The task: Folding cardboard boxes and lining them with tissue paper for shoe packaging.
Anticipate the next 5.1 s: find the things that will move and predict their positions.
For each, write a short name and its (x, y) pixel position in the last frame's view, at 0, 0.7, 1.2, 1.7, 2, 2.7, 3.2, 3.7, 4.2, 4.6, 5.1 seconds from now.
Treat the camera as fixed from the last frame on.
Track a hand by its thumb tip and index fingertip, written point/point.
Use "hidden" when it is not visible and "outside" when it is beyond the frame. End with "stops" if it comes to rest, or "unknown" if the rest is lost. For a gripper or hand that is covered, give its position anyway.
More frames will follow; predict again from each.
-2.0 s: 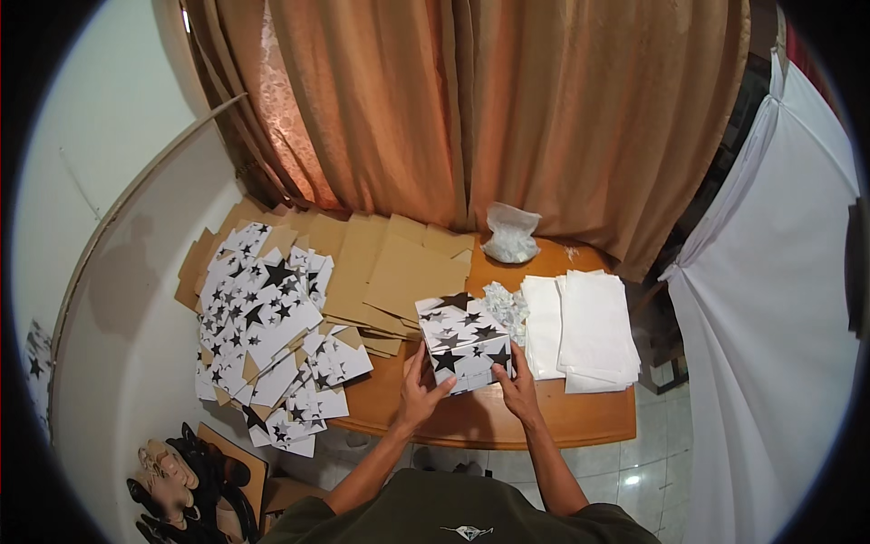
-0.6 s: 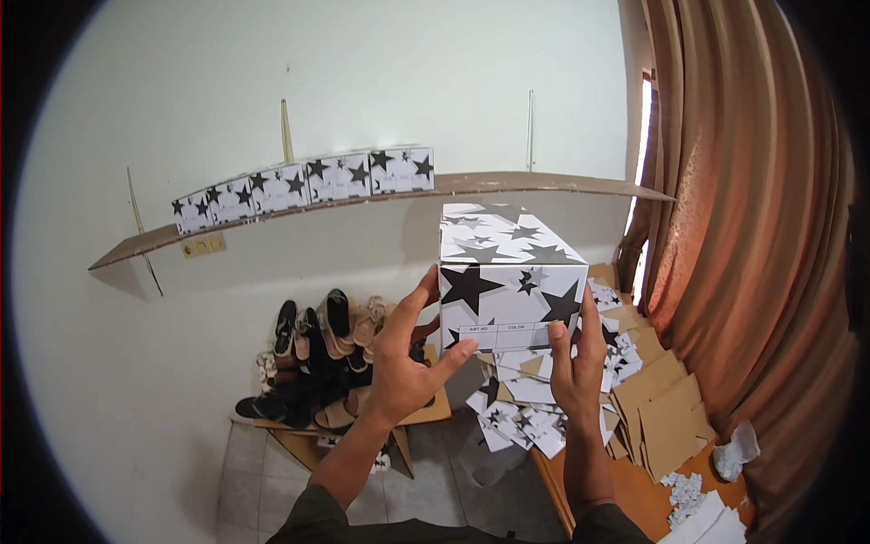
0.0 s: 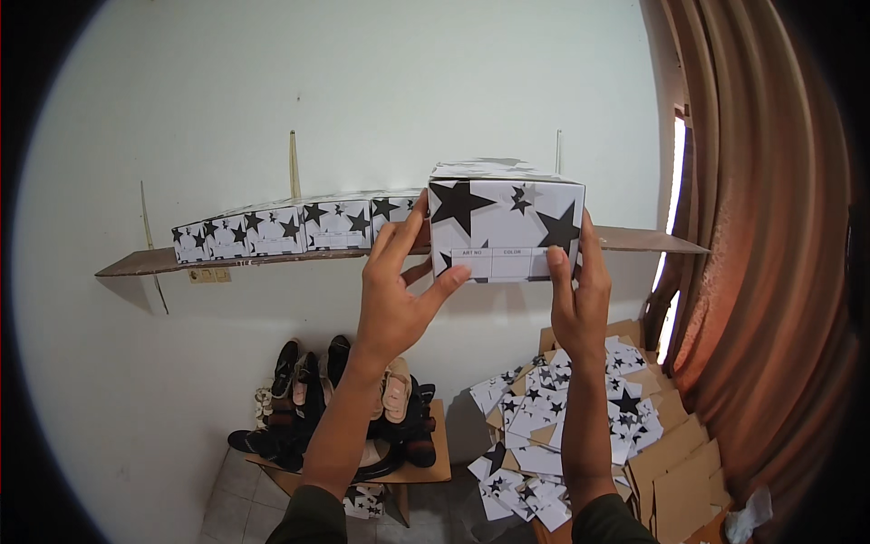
white shoebox with black stars: (506, 224) (479, 223) (478, 224) (477, 218) (477, 219) (486, 206) stops
left hand: (470, 271)/(427, 195) (509, 226)/(486, 189) (491, 236)/(489, 212) (492, 233)/(485, 211) (489, 233)/(484, 214) (485, 271)/(478, 249) (527, 370)/(527, 361) (666, 504)/(669, 495) outside outside/(682, 538) (692, 471)/(690, 467)
right hand: (554, 249)/(579, 207) (548, 216)/(559, 195) (518, 232)/(530, 212) (504, 230)/(511, 212) (499, 233)/(508, 216) (502, 272)/(514, 243) (557, 378)/(570, 361) (683, 524)/(696, 516) unknown

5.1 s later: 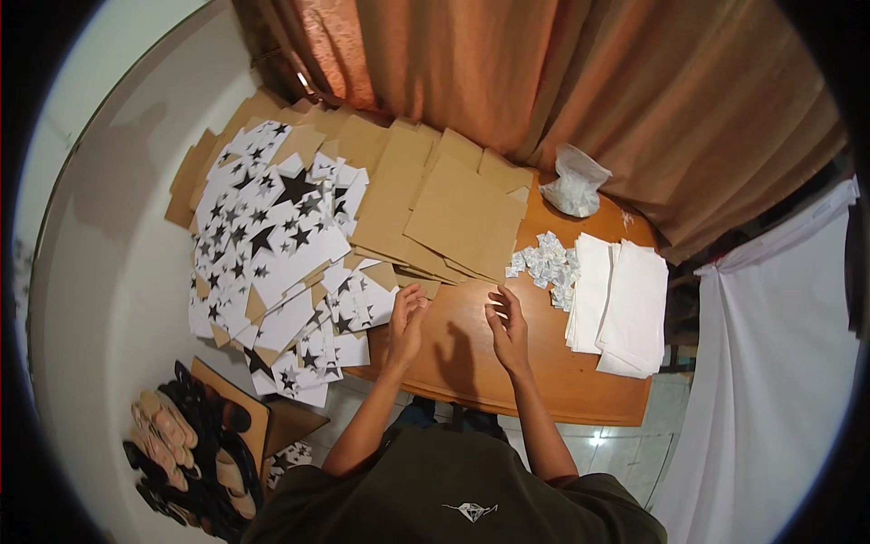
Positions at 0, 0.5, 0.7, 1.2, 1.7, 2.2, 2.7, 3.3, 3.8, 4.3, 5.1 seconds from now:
brown cardboard shoebox: (466, 218) (466, 218) (466, 218) (471, 203) (474, 208) (489, 202) (541, 260) (590, 324) (544, 343) (538, 336) (535, 327)
left hand: (421, 301)/(417, 284) (450, 183)/(445, 174) (456, 154)/(448, 145) (456, 150)/(448, 137) (450, 164)/(445, 149) (443, 174)/(438, 150) (582, 298)/(574, 264) (608, 389)/(569, 368) (573, 401)/(560, 381) (539, 359)/(521, 352) (555, 334)/(519, 325)
right hand: (488, 309)/(499, 287) (517, 206)/(525, 196) (521, 179)/(528, 174) (521, 184)/(533, 180) (537, 182)/(538, 178) (560, 214)/(563, 206) (537, 358)/(588, 302) (663, 396)/(657, 387) (627, 422)/(638, 397) (580, 419)/(603, 374) (554, 364)/(585, 338)

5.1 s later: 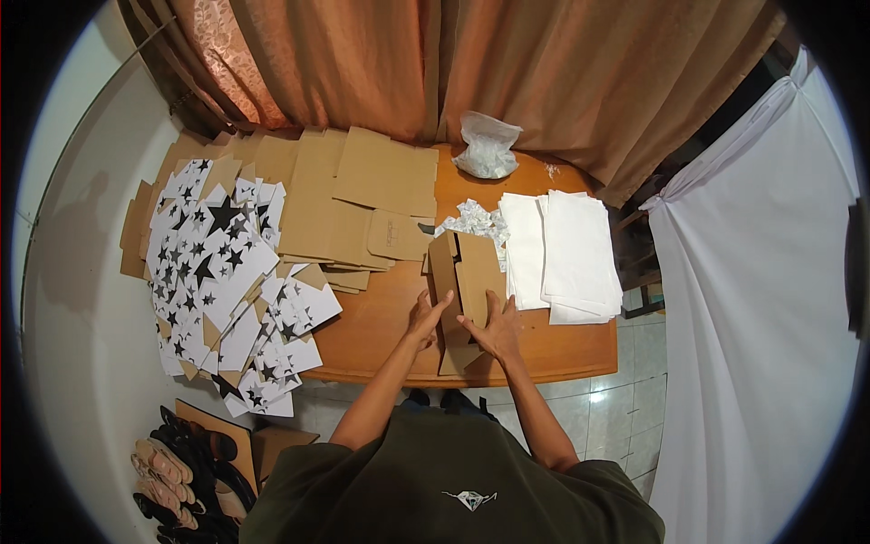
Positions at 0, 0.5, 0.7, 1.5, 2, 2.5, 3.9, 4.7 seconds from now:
brown cardboard shoebox: (465, 295) (474, 285) (478, 284) (477, 286) (466, 312) stops
left hand: (453, 293)/(426, 293) (477, 292)/(446, 287) (477, 293)/(446, 287) (519, 329)/(503, 296) (428, 311)/(410, 298) (459, 317)/(446, 301) (468, 345)/(460, 307) (466, 336)/(457, 299)
right hand: (460, 323)/(492, 290) (467, 318)/(494, 282) (471, 318)/(498, 284) (506, 315)/(503, 297) (507, 327)/(500, 314) (496, 330)/(501, 307) (503, 251)/(505, 252) (473, 307)/(481, 279)

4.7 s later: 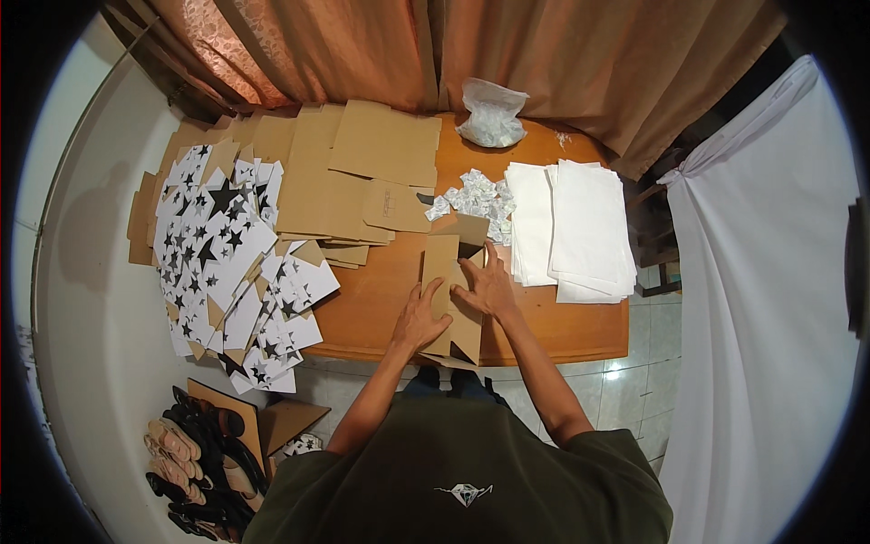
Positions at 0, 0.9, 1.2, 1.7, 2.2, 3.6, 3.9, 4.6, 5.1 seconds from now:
left hand: (446, 317)/(439, 277) (451, 319)/(445, 284) (457, 322)/(447, 285) (456, 325)/(445, 286) (455, 321)/(444, 284) (451, 315)/(440, 273) (462, 318)/(443, 279) (461, 310)/(444, 276) (465, 310)/(445, 275)
right hand: (456, 287)/(466, 256) (463, 311)/(494, 278) (465, 310)/(499, 277) (487, 238)/(501, 208) (470, 275)/(476, 264) (465, 283)/(482, 248) (468, 281)/(481, 254) (484, 260)/(493, 239) (479, 270)/(501, 244)

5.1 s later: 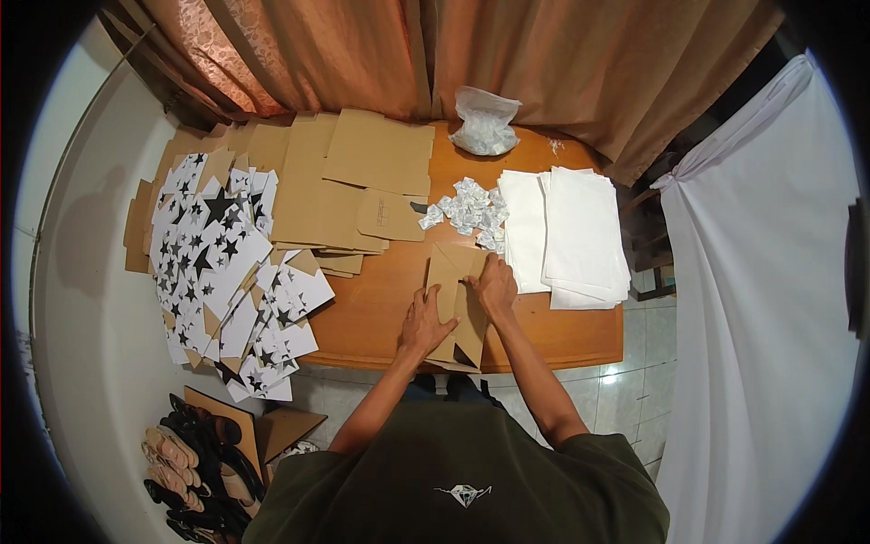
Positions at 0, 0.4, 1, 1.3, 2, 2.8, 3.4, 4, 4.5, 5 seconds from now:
brown cardboard shoebox: (457, 305) (454, 307) (447, 293) (446, 291) (448, 292) (450, 291) (456, 275) (451, 282) (454, 301) (449, 303)
left hand: (456, 319)/(436, 285) (453, 318)/(435, 289) (439, 320)/(447, 310) (440, 332)/(450, 321) (439, 333)/(450, 322) (444, 334)/(450, 303) (449, 315)/(434, 284) (404, 306)/(425, 280) (440, 321)/(428, 300) (469, 363)/(431, 303)
right hand: (469, 279)/(491, 253) (478, 308)/(493, 293) (472, 347)/(472, 326) (467, 344)/(469, 335) (471, 327)/(484, 320) (462, 330)/(479, 309) (483, 310)/(498, 284) (521, 292)/(508, 274) (481, 321)/(494, 292) (489, 311)/(491, 300)

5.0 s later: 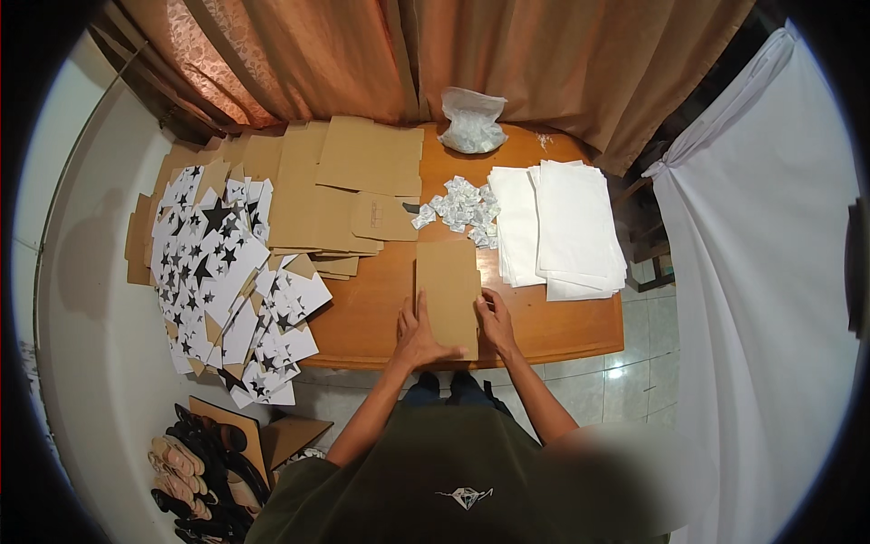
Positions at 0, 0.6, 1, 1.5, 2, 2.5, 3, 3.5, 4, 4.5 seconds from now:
brown cardboard shoebox: (446, 299) (449, 291) (425, 279) (442, 268) (436, 268) (434, 265) (441, 268) stops
left hand: (461, 350)/(422, 293) (413, 329)/(404, 302) (374, 291)/(360, 290) (388, 303)/(379, 285) (370, 302)/(372, 293) (368, 286)/(363, 275) (560, 269)/(555, 261) (635, 240)/(626, 234) (620, 216)/(611, 209) (624, 214)/(620, 215)
right hand: (479, 298)/(481, 288) (493, 275)/(502, 266) (486, 289)/(499, 274) (494, 297)/(503, 291) (469, 308)/(489, 286) (478, 300)/(497, 284) (597, 270)/(605, 260) (661, 239)/(663, 231) (652, 221)/(658, 211) (662, 215)/(661, 215)

